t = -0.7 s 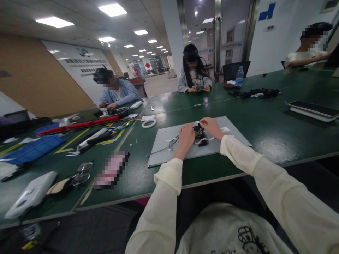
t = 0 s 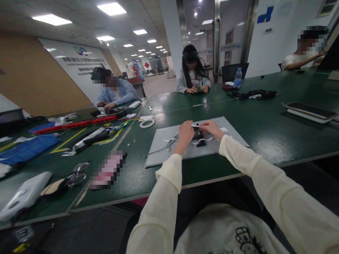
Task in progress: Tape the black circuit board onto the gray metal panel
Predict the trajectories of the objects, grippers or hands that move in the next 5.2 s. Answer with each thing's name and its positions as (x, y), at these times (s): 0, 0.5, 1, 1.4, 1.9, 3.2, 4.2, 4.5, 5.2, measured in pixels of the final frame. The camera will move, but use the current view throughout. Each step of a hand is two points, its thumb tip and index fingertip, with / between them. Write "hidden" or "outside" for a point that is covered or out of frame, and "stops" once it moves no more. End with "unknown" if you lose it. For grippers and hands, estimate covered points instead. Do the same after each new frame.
left hand: (191, 127)/(194, 122) (195, 129)/(197, 128) (195, 129)/(196, 128) (194, 127)/(194, 121) (196, 128)/(197, 128) (199, 139)/(200, 133) (198, 140)/(199, 135) stops
right hand: (201, 127)/(200, 127) (203, 128)/(202, 127) (206, 131)/(206, 128) (208, 131)/(206, 131) (205, 138)/(205, 139) (205, 138)/(202, 134) (206, 136)/(207, 137) (203, 137)/(205, 140) (200, 140)/(201, 139)

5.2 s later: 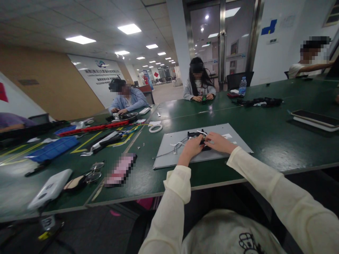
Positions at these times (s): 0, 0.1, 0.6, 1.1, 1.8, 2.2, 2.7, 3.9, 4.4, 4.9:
white tape strip: (176, 147) (176, 147) (179, 145) (181, 143) (182, 142) hidden hidden (181, 143) stops
left hand: (203, 146)/(203, 139) (202, 146)/(202, 141) (183, 139)/(185, 137) (179, 144)/(182, 142) (177, 138)/(180, 135) (181, 140)/(182, 137) (184, 140)/(185, 139) (174, 141)/(177, 136) (180, 143)/(180, 140) (182, 144)/(181, 140)
right hand: (206, 144)/(206, 144) (204, 147)/(204, 146) (203, 149)/(203, 148) (203, 146)/(203, 148) (191, 143)/(185, 136) (185, 140)/(185, 141) (190, 139)/(187, 139) (189, 141)/(184, 141) (185, 151)/(184, 152) (181, 160)/(183, 154)

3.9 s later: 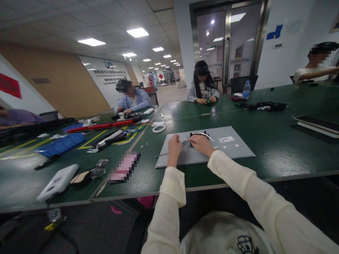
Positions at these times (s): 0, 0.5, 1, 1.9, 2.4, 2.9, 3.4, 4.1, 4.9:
gray metal panel: (204, 147) (204, 147) (204, 147) (204, 147) (204, 147) (206, 142) (233, 137) (266, 136) (279, 139)
black circuit board: (199, 138) (199, 138) (199, 138) (199, 138) (199, 138) (203, 138) (227, 130) (259, 128) (271, 129)
white tape strip: (207, 136) (207, 136) (207, 136) (207, 136) (207, 136) (209, 134) (233, 128) (264, 129) (276, 132)
white tape strip: (211, 147) (211, 147) (211, 147) (211, 147) (211, 147) (214, 145) (235, 140) (257, 135) (267, 136)
white tape strip: (184, 143) (185, 144) (184, 145) (184, 147) (184, 147) (183, 141) (210, 127) (238, 122) (250, 121)
left hand: (177, 141)/(180, 136) (182, 144)/(183, 140) (184, 144)/(184, 140) (182, 142)/(181, 138) (180, 139)/(178, 136) (175, 136)/(174, 131) (177, 137)/(178, 134) (180, 138)/(182, 136) (181, 139)/(183, 137)
right hand: (191, 142)/(187, 142) (187, 151)/(186, 153) (184, 160)/(185, 155) (184, 170)/(181, 156) (187, 165)/(184, 156) (191, 158)/(190, 147) (207, 137)/(211, 132) (231, 129)/(238, 125) (240, 128)/(248, 125)

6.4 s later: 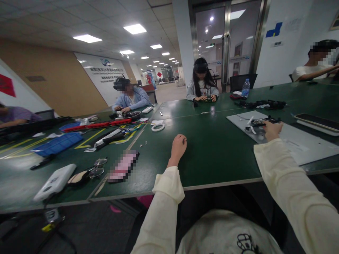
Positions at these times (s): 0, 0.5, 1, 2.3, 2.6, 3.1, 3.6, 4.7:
black circuit board: (263, 123) (259, 121) (229, 119) (208, 142) stops
white tape strip: (279, 126) (279, 126) (279, 126) hidden (285, 123) (200, 132) (184, 151) (185, 150)
white tape strip: hidden hidden (230, 131) (219, 152) stops
white tape strip: (250, 124) (249, 128) (210, 119) (193, 145) (193, 145) (191, 144) hidden (193, 146)
left hand: (184, 140)/(187, 140) (185, 141)/(189, 141) (183, 138)/(186, 138) (193, 143)/(194, 143) (192, 143)/(193, 143) (193, 144)/(194, 143) (193, 151)/(194, 144) (193, 145)/(194, 143)

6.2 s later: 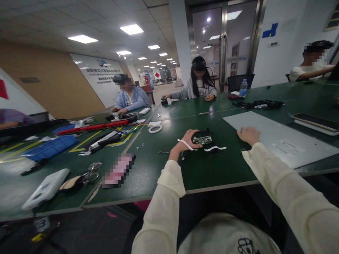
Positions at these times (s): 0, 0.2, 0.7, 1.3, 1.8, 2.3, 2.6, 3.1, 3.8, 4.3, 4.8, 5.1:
gray metal panel: (276, 138) (276, 138) (271, 137) (230, 143) (213, 147) (211, 146) (207, 148) (205, 150) stops
black circuit board: (202, 138) (198, 132) (191, 125) (193, 127) (197, 128) (201, 134) (204, 137) (203, 142) stops
white tape strip: (185, 143) (181, 142) (175, 140) (177, 141) (180, 141) (183, 142) (186, 144) (186, 146) stops
white tape strip: (215, 148) (211, 139) (204, 128) (207, 131) (212, 136) (215, 141) (217, 145) (216, 150) stops
left hand: (201, 147)/(199, 131) (197, 142)/(194, 128) (191, 134)/(185, 122) (193, 136)/(186, 122) (197, 138)/(191, 124) (201, 143)/(197, 128) (202, 145)/(199, 130) (202, 150)/(199, 134) (201, 151)/(200, 134) (201, 152)/(198, 134) (199, 140)/(198, 132) (199, 140)/(199, 134)
right hand: (238, 130)/(243, 129) (237, 131)/(242, 129) (232, 132)/(238, 130) (206, 153)/(209, 141) (227, 138)/(226, 132) (236, 136)/(234, 130) (229, 135)/(226, 130) (228, 135)/(225, 130) (228, 135)/(225, 130) (227, 135)/(223, 130) (220, 135)/(217, 133) (214, 147)/(214, 149)

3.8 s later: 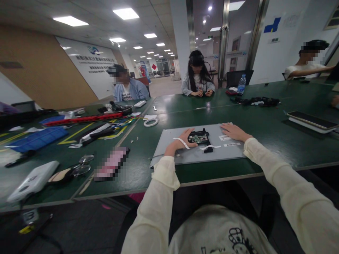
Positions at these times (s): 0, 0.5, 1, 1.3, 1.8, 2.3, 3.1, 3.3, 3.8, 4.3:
white tape strip: (182, 142) (181, 141) (182, 142) (183, 142) (184, 144) (184, 143) (190, 139) stops
white tape strip: (210, 147) (210, 147) (210, 147) (210, 147) (208, 144) (201, 131) (201, 131) (202, 133) stops
left hand: (196, 146)/(195, 130) (196, 147)/(194, 129) (195, 135)/(193, 127) (195, 135)/(194, 129) (195, 139)/(196, 133) (194, 139)/(195, 130) (198, 134)/(199, 132) stops
right hand: (223, 132)/(220, 126) (222, 131)/(219, 126) (216, 131)/(213, 129) (209, 143)/(209, 144) (212, 144)/(212, 144) (201, 130)/(201, 130) (204, 132)/(202, 130) (205, 133)/(203, 131) (206, 134)/(205, 131) (207, 137)/(208, 131)

